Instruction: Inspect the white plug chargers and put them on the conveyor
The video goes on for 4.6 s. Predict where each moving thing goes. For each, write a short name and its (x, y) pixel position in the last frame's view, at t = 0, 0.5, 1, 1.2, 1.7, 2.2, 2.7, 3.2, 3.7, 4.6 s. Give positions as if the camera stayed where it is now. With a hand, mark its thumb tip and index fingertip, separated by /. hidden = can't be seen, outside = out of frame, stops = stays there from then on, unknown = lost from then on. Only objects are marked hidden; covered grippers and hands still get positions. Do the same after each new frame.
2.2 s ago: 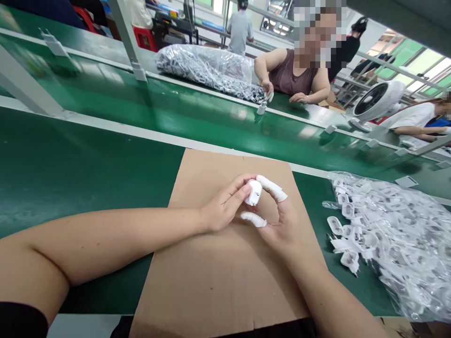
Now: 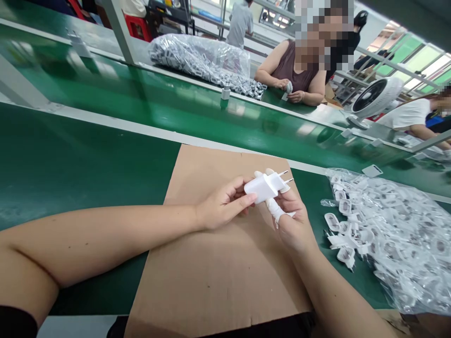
white plug charger: (265, 187) (267, 190) hidden hidden (196, 113) hidden hidden hidden hidden hidden
left hand: (258, 195)/(259, 193) (255, 199)/(264, 184) (259, 197)/(257, 182) (258, 194)/(253, 179) (198, 112)/(192, 109) (245, 165)/(250, 152) (256, 197)/(270, 199) (258, 199)/(267, 201) (259, 199)/(265, 200) (272, 197)/(265, 194)
right hand: (266, 198)/(266, 171) (271, 203)/(272, 175) (266, 191)/(267, 173) (260, 191)/(264, 172) (253, 193)/(256, 175) (256, 190)/(256, 173) (297, 180)/(308, 171) (302, 185)/(318, 183) (312, 188)/(318, 179) (277, 186)/(275, 170)

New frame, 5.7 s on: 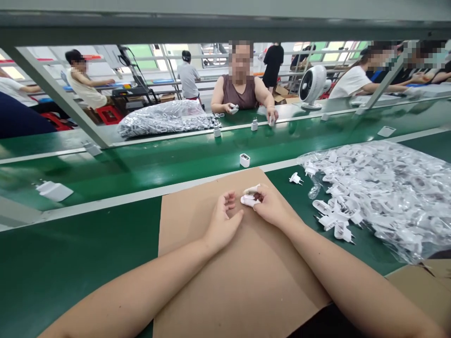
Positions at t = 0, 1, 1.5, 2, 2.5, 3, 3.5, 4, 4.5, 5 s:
white charger body: (245, 161) (236, 163) (224, 227) (208, 224) (208, 226) (206, 227) (205, 224) (202, 229) (201, 230) (198, 234)
white two-pin plug cap: (254, 200) (252, 194) (245, 199) (234, 210) (233, 212) (234, 211) (234, 206) (232, 216) (231, 217) (227, 220)
left hand: (241, 209)/(235, 192) (229, 165)/(227, 168) (241, 223)/(237, 211) (243, 221)/(238, 215) (243, 221)/(237, 217) (242, 220)/(235, 219) (234, 217)/(234, 212) (218, 214)/(229, 215) (223, 223)/(229, 217) (240, 224)/(231, 218)
right hand: (245, 200)/(243, 195) (249, 200)/(246, 197) (242, 199)/(241, 198) (237, 209)/(231, 204) (237, 209)/(231, 206) (239, 211)/(232, 208) (235, 218)/(230, 203) (237, 220)/(229, 206) (234, 221)/(227, 209) (235, 221)/(223, 214)

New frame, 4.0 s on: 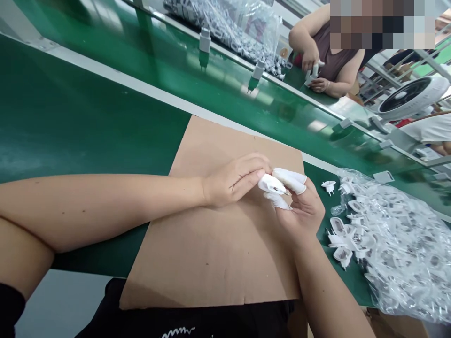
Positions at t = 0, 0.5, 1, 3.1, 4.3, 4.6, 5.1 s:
white charger body: (269, 184) (271, 185) (265, 187) (268, 192) (255, 194) (315, 190) (278, 120)
white two-pin plug cap: (273, 186) (275, 188) (268, 188) (269, 195) (259, 192) (332, 184) (286, 109)
left hand: (266, 174)/(271, 182) (264, 187)/(269, 184) (276, 198)/(263, 185) (265, 178)/(264, 184) (261, 173)/(259, 187) (276, 185)/(272, 172) (255, 132)/(250, 126)

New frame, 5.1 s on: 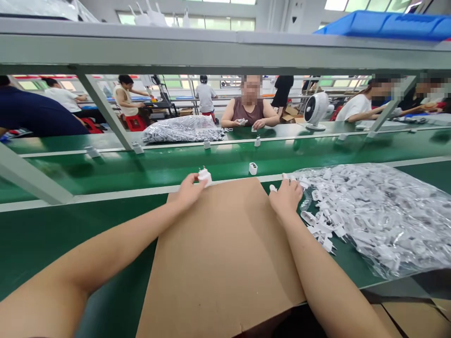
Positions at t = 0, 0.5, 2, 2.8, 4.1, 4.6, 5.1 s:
white charger body: (204, 177) hidden (96, 193) stops
white charger body: (253, 169) (253, 169) (223, 213) (223, 215) (220, 217) (220, 217) (220, 209)
white two-pin plug cap: (203, 172) hidden (142, 178) (142, 178) hidden hidden hidden
right hand: (269, 188)/(276, 179) (278, 193)/(276, 184) (235, 207)/(231, 203) (231, 209)/(224, 205) (236, 210)/(231, 210) (238, 211)/(229, 207) (228, 215)/(227, 197)

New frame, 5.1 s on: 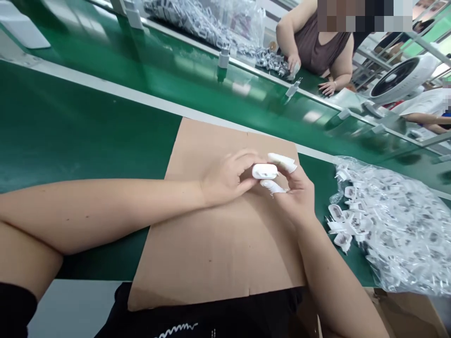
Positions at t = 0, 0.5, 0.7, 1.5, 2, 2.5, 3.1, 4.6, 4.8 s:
white charger body: (264, 172) (267, 178) (267, 176) (249, 201) (255, 174) (252, 183) (251, 186) (255, 182) (254, 181)
white two-pin plug cap: (266, 173) (271, 187) (270, 189) (246, 207) (258, 176) (255, 188) (253, 189) (254, 192) (252, 194)
left hand: (256, 178)/(266, 167) (258, 190)/(274, 171) (258, 180)/(271, 165) (268, 195)/(279, 177) (258, 164)/(262, 162) (253, 149)/(269, 172) (265, 162)/(269, 174) (260, 174)/(272, 169) (256, 173)/(267, 164)
right hand: (262, 180)/(270, 156) (272, 182)/(277, 164) (273, 183)/(280, 167) (258, 197)/(250, 190) (253, 191)/(258, 162) (256, 189)/(261, 170) (256, 190)/(261, 171) (261, 190)/(268, 168) (257, 192)/(264, 166)

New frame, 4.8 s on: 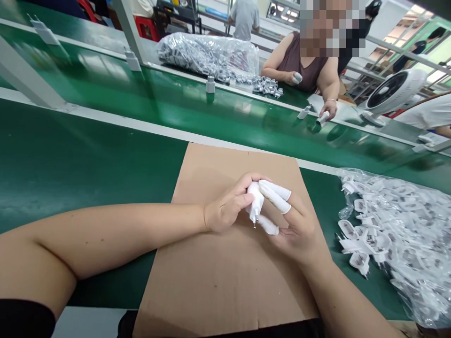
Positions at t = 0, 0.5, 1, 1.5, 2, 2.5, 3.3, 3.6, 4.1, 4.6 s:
white charger body: (255, 200) (252, 210) (254, 202) (254, 202) (257, 201) (255, 195) (250, 191) (249, 189) (252, 196) (243, 174)
white two-pin plug cap: (254, 213) (252, 217) (255, 216) (255, 210) (255, 203) (254, 197) (249, 192) (248, 189) (251, 199) (241, 170)
small dark metal blade: hidden hidden hidden hidden hidden hidden hidden outside (282, 178) hidden
left hand: (256, 193)/(267, 183) (259, 183)/(262, 196) (268, 193)/(265, 193) (260, 184)/(266, 191) (264, 189)/(266, 196) (261, 189)/(266, 188) (269, 211)/(258, 191) (272, 200)/(257, 190) (266, 202)/(272, 194) (264, 182)/(256, 180)
right hand: (259, 211)/(263, 187) (253, 211)/(261, 194) (257, 209)/(261, 190) (258, 209)/(264, 188) (259, 207)/(265, 187) (251, 202)/(257, 186) unknown

